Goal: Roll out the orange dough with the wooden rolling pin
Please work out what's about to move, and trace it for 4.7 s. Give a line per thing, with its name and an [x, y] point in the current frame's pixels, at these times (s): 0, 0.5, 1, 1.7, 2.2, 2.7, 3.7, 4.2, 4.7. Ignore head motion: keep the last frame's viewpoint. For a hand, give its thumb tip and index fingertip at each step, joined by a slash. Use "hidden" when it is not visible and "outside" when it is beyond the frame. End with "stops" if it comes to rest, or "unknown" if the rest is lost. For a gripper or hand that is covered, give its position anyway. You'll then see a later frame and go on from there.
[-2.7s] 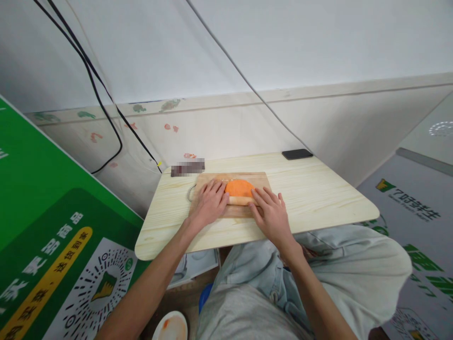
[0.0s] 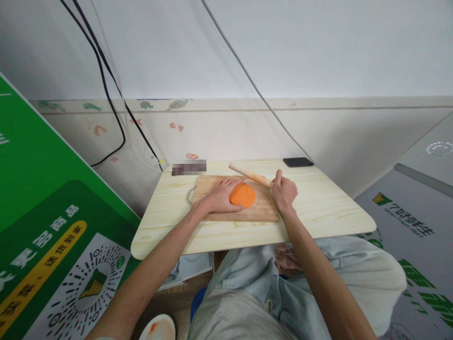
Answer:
wooden rolling pin: [255, 178] [254, 177] [253, 178] [255, 178] [255, 178] [247, 185] [245, 185] [247, 185] [246, 201]
left hand: [243, 207]/[247, 180] [246, 206]/[243, 178] [247, 206]/[243, 178] [249, 206]/[252, 188] [247, 201]/[253, 185] [224, 172]/[225, 168] [228, 174]/[231, 169] [229, 177]/[232, 174] [230, 195]/[231, 185]
right hand: [279, 170]/[271, 184] [278, 169]/[271, 184] [278, 169]/[270, 184] [280, 170]/[270, 184] [279, 170]/[269, 184] [268, 174]/[265, 187] [262, 177]/[261, 173] [263, 180]/[262, 177] [267, 196]/[265, 188]

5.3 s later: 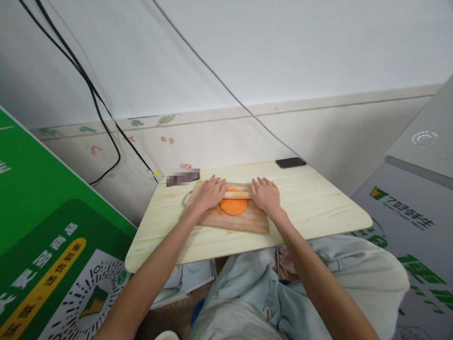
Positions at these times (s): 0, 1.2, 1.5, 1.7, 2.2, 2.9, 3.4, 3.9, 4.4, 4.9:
right hand: [254, 185]/[252, 181] [253, 200]/[255, 191] [252, 201]/[254, 193] [253, 191]/[253, 190] [256, 190]/[255, 185] [255, 204]/[258, 193] [252, 204]/[256, 195] [256, 187]/[254, 186] [261, 188]/[255, 183] [257, 191]/[250, 186]

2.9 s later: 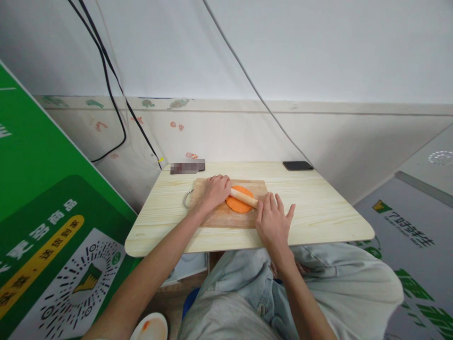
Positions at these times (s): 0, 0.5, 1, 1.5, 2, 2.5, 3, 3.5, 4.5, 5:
right hand: [262, 202]/[265, 192] [259, 203]/[263, 194] [263, 186]/[261, 184] [269, 188]/[263, 182] [265, 190]/[257, 184] [264, 192]/[264, 185] [260, 205]/[261, 196] [263, 192]/[263, 185] [266, 196]/[267, 189] [266, 187]/[265, 179]

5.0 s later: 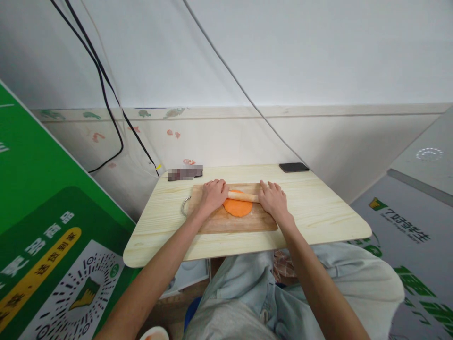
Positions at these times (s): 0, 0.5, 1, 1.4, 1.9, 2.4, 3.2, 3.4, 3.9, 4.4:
left hand: [224, 184]/[225, 188] [223, 185]/[226, 188] [222, 194]/[224, 190] [223, 192]/[223, 187] [221, 181]/[222, 177] [221, 181]/[226, 180] [222, 182]/[225, 185] [222, 181]/[224, 184] [223, 178]/[225, 181] [222, 177]/[224, 180]
right hand: [263, 189]/[262, 182] [264, 194]/[265, 183] [264, 201]/[262, 195] [261, 193]/[259, 188] [256, 181]/[257, 179] [256, 180]/[256, 179] [257, 187]/[256, 187] [257, 185]/[257, 184] [257, 180]/[257, 179] [258, 179]/[256, 181]

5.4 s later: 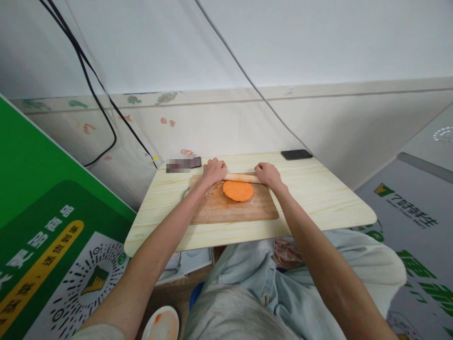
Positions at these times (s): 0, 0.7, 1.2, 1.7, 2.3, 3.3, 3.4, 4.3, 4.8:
left hand: [222, 165]/[224, 168] [222, 169]/[225, 173] [221, 173]/[225, 176] [220, 170]/[227, 170] [220, 170]/[226, 171] [221, 168]/[224, 169] [222, 168]/[225, 169] [224, 172]/[225, 179] [224, 172]/[225, 178]
right hand: [258, 167]/[255, 170] [258, 169]/[255, 172] [256, 172]/[255, 173] [256, 169]/[256, 169] [256, 168]/[256, 169] [256, 165]/[255, 167] [257, 165]/[255, 167] [257, 171]/[255, 173] [259, 181]/[258, 181]

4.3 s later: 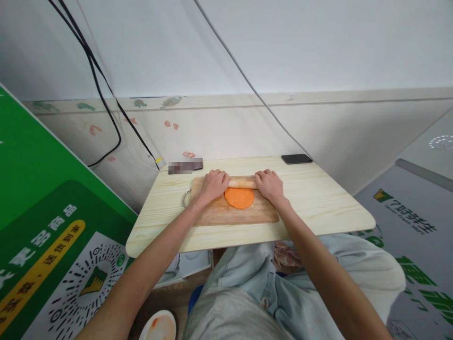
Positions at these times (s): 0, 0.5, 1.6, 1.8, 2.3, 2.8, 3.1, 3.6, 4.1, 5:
wooden rolling pin: [242, 183] [242, 188] [241, 184] [241, 186] [239, 188] [239, 191] [238, 186] [240, 189] [240, 196] [239, 188]
left hand: [226, 175]/[226, 181] [226, 175]/[226, 181] [217, 178]/[225, 179] [218, 179]/[225, 178] [224, 180]/[225, 180] [225, 183]/[228, 183] [224, 177]/[224, 171] [226, 180]/[226, 180] [228, 191]/[228, 186] [228, 180]/[229, 180]
right hand: [258, 175]/[256, 177] [260, 185]/[259, 184] [260, 176]/[255, 177] [261, 177]/[254, 177] [253, 178]/[250, 172] [252, 180]/[252, 181] [250, 174]/[251, 175] [255, 179]/[253, 180] [255, 189]/[254, 184] [253, 179]/[251, 177]

